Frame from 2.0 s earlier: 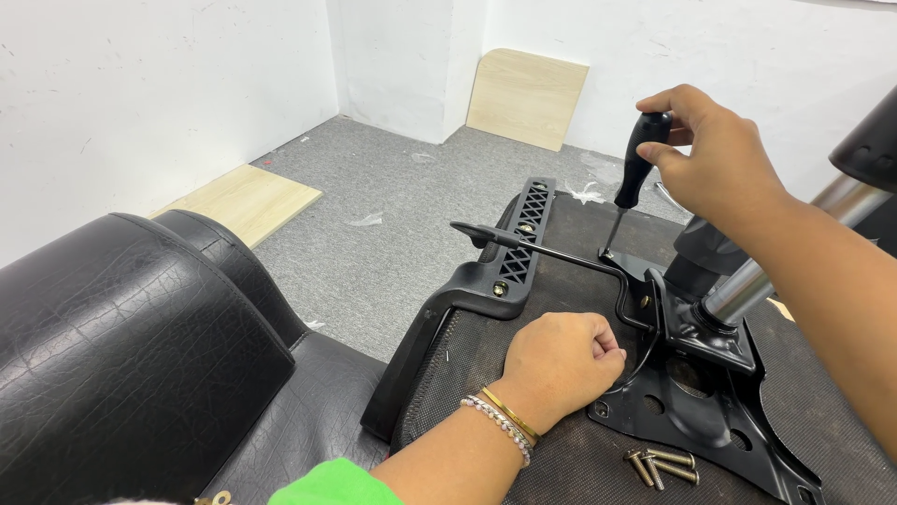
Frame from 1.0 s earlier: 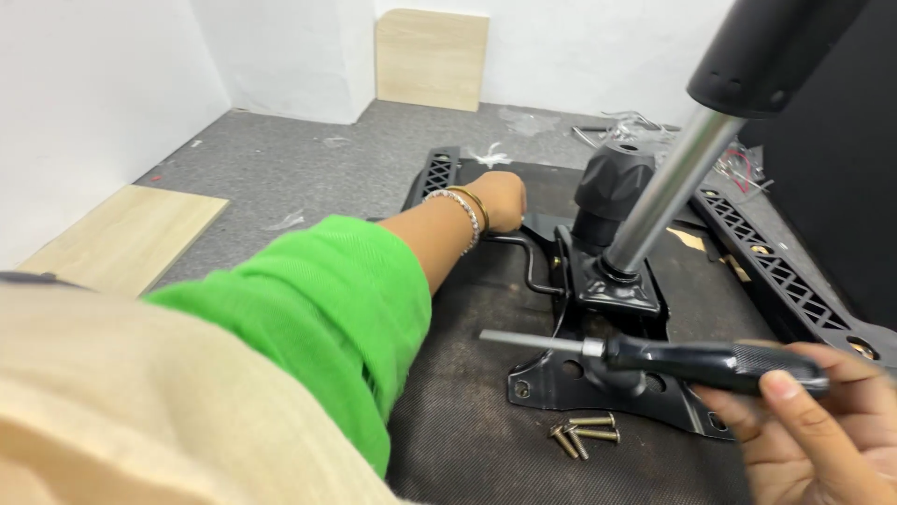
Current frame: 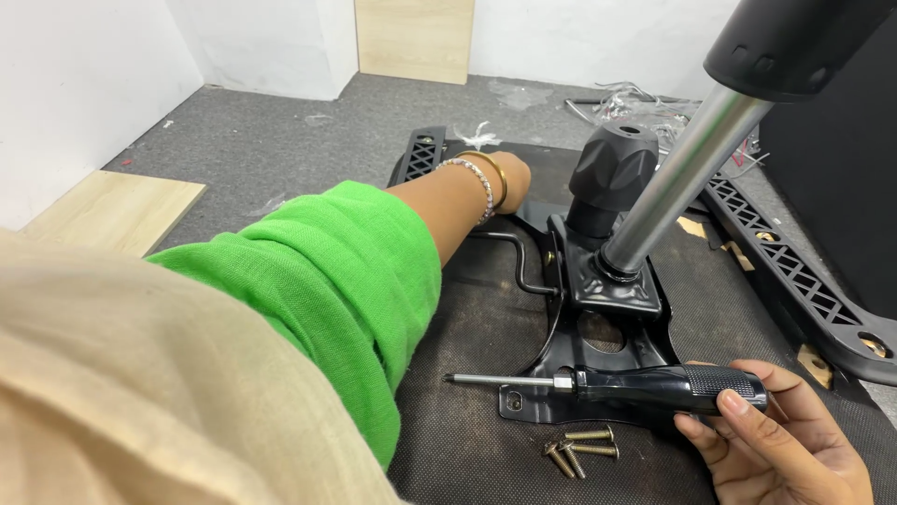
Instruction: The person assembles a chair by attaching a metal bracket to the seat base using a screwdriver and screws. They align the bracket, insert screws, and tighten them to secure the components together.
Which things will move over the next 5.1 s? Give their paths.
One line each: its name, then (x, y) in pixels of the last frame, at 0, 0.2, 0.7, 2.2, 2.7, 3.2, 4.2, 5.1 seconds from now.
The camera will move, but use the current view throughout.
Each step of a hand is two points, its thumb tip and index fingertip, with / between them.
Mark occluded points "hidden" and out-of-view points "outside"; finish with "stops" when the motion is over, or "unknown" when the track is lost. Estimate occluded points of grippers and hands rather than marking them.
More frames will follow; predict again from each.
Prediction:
black-handled screwdriver: (610, 384) (607, 386) (592, 393) (559, 402) stops
left hand: (501, 199)/(494, 202) (507, 191)/(505, 192) stops
right hand: (737, 394)/(731, 370) (734, 393)/(727, 369) (696, 403)/(700, 371) (612, 185)/(641, 209) (614, 192)/(641, 213) (611, 192)/(639, 213) (621, 189)/(647, 213) (627, 192)/(658, 221)

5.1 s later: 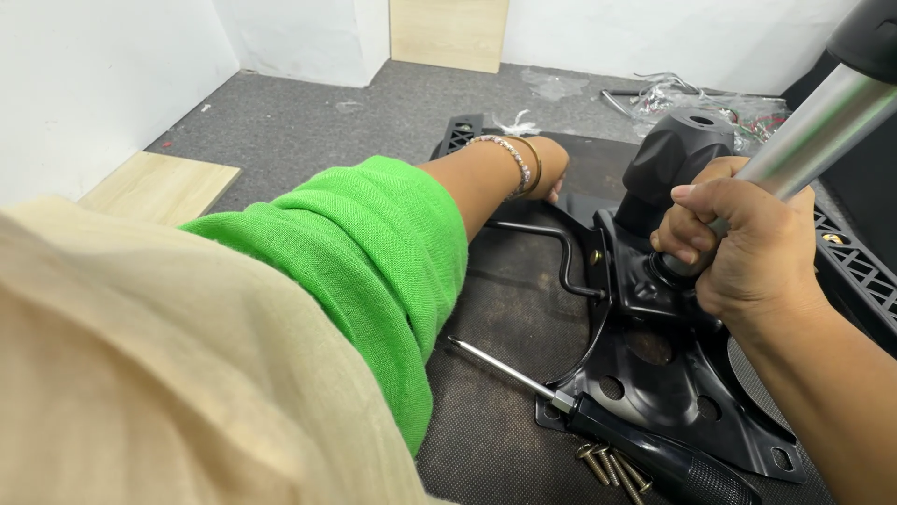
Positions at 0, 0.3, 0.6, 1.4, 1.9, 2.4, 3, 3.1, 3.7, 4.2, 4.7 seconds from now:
black-handled screwdriver: (597, 422) (597, 422) (597, 422) (597, 422) (597, 422) (597, 422) (597, 422) (597, 422) (645, 397) (645, 411) (650, 430)
black metal chair bracket with gas cylinder and lever: (664, 286) (663, 285) (663, 283) (661, 287) (667, 289) (676, 288) (709, 351) stops
brass-colored screw: hidden hidden hidden hidden hidden (576, 170) (562, 403) (577, 430) (603, 465) (609, 481) hidden
bunch of brass-colored screws: (612, 467) (612, 467) (612, 467) (612, 467) (612, 467) (612, 467) (612, 467) (612, 467) (612, 467) (644, 493) (642, 479)
left hand: (553, 198)/(544, 189) (551, 197)/(540, 186) (556, 199)/(541, 186) (557, 204)/(559, 205) (538, 181)/(541, 179) (570, 126)/(535, 162) (579, 396)/(521, 392) (582, 415)/(521, 402) (607, 448)/(593, 422) (635, 494)/(600, 422) outside/(602, 427)
right hand: (689, 193)/(726, 226) (689, 193)/(724, 224) (688, 191)/(715, 218) (685, 190)/(717, 222) (686, 188)/(719, 215) (690, 193)/(702, 178) (677, 369)/(703, 320) (691, 377)/(712, 332) (678, 435)/(691, 381) (670, 439)/(673, 398) (665, 462)/(665, 401)

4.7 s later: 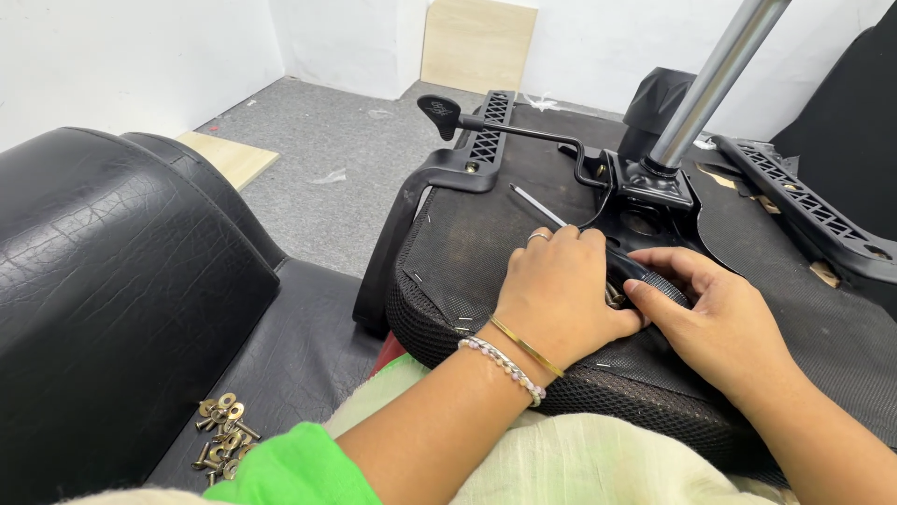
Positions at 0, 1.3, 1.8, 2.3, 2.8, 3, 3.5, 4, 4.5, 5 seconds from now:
black-handled screwdriver: (621, 267) (620, 268) (613, 268) (606, 271) (608, 265) (606, 265) (608, 261) (605, 249) (594, 253) (599, 256)
bunch of brass-colored screws: (614, 296) hidden hidden hidden hidden hidden hidden (534, 203) hidden hidden
brass-colored screw: hidden hidden hidden hidden hidden hidden hidden (532, 271) (532, 271) (588, 274)
left hand: (633, 317)/(588, 266) (604, 287)/(592, 271) (575, 261)/(573, 268) (579, 282)/(570, 278) (563, 279)/(562, 259) (551, 273)/(542, 251) (542, 252)/(537, 234) (526, 189)/(548, 210) (548, 256)/(530, 243) (567, 269)/(545, 252)
right hand: (630, 287)/(633, 260) (634, 287)/(630, 264) (629, 291)/(622, 266) (605, 301)/(618, 261) (626, 293)/(624, 254) (625, 293)/(623, 255) (624, 285)/(629, 254) (628, 280)/(627, 245) (614, 289)/(599, 273) (600, 293)/(598, 271)

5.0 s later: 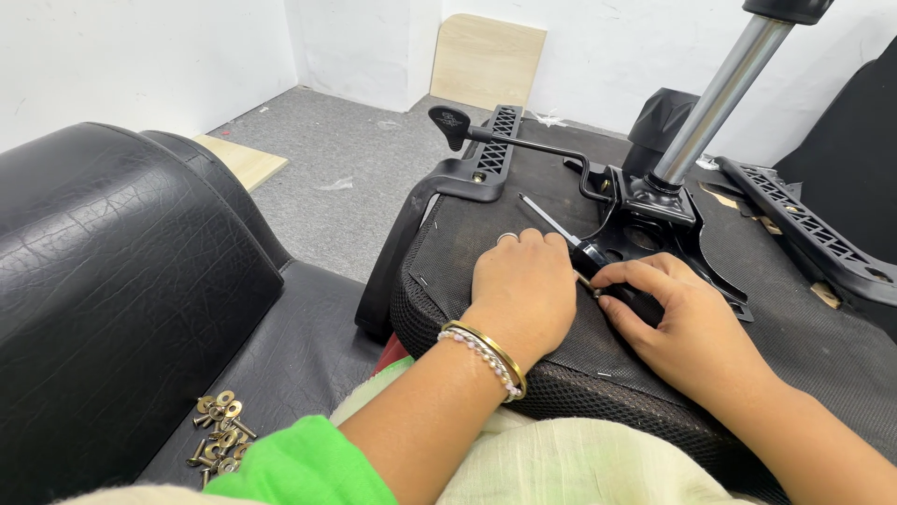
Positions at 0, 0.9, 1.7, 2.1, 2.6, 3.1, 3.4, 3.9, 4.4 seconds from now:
black-handled screwdriver: (598, 267) (607, 265) (599, 253) (589, 220) (566, 237) (564, 252) stops
black metal chair bracket with gas cylinder and lever: (659, 199) (659, 199) (659, 199) (659, 199) (659, 199) (659, 199) (662, 197) (661, 200) (678, 213)
bunch of brass-colored screws: hidden (520, 241) (528, 252) (533, 255) (532, 261) (533, 269) stops
brass-colored screw: (587, 285) (592, 284) (589, 256) (572, 244) hidden hidden hidden hidden hidden
left hand: (567, 279)/(546, 261) (521, 205)/(537, 204) (497, 210)/(554, 211) (498, 212)/(559, 214) (505, 189)/(548, 222) (528, 197)/(561, 216) stops
right hand: (598, 303)/(597, 281) (593, 305)/(604, 287) (601, 279)/(610, 266) (579, 251)/(594, 237) (579, 269)/(573, 257) (669, 216)/(680, 193) (677, 157)/(708, 144) (662, 136)/(666, 146) (687, 122)/(695, 142)

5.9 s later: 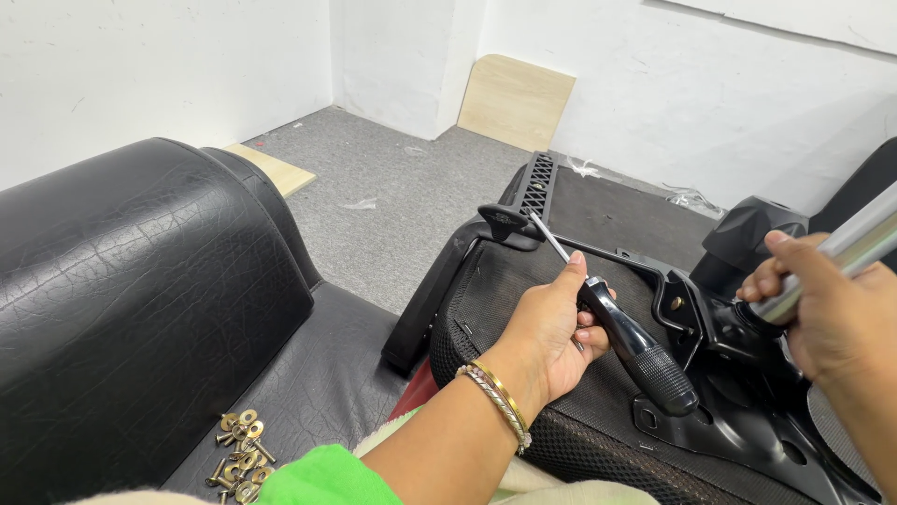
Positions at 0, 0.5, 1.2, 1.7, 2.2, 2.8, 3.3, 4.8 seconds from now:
black-handled screwdriver: (612, 317) (608, 318) (610, 318) (703, 333) outside outside outside outside
black metal chair bracket with gas cylinder and lever: (747, 330) (753, 334) (758, 356) (877, 426) outside outside outside outside
left hand: (575, 256)/(599, 289) (573, 258)/(597, 292) (575, 256)/(597, 288) (678, 258)/(715, 299) outside outside outside outside
right hand: (773, 240)/(786, 265) (781, 237)/(812, 279) (801, 254)/(826, 297) outside unknown

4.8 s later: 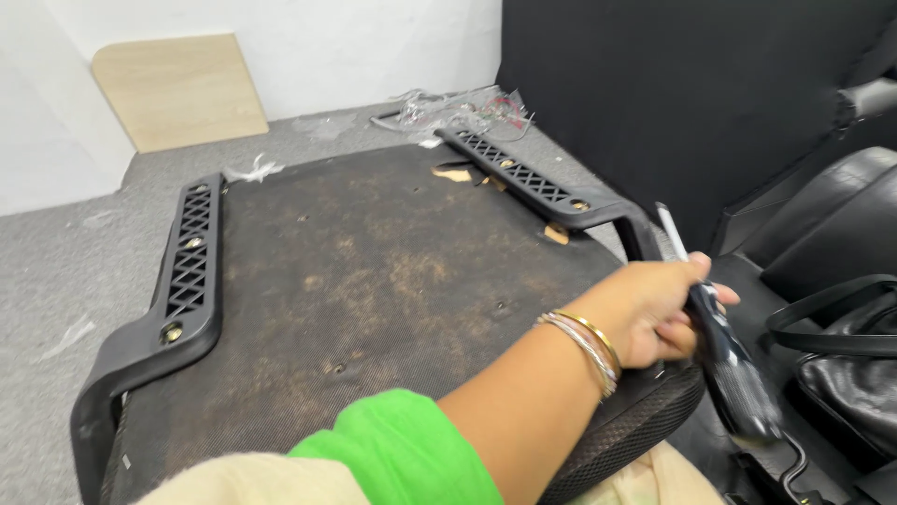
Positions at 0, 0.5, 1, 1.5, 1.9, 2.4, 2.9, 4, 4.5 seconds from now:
black-handled screwdriver: (711, 325) (626, 284) (582, 294) (452, 265) (398, 250) (313, 168) (267, 184) (121, 217) (136, 218)
black metal chair bracket with gas cylinder and lever: (792, 484) (727, 481) (727, 481) hidden hidden hidden hidden hidden hidden
left hand: (699, 262)/(721, 300) (600, 230)/(638, 254) (554, 232)/(588, 260) (407, 219)/(443, 232) (332, 227)/(377, 225) (238, 281)/(288, 281) (142, 368)/(178, 379) (157, 366)/(181, 393) (141, 353)/(166, 391)

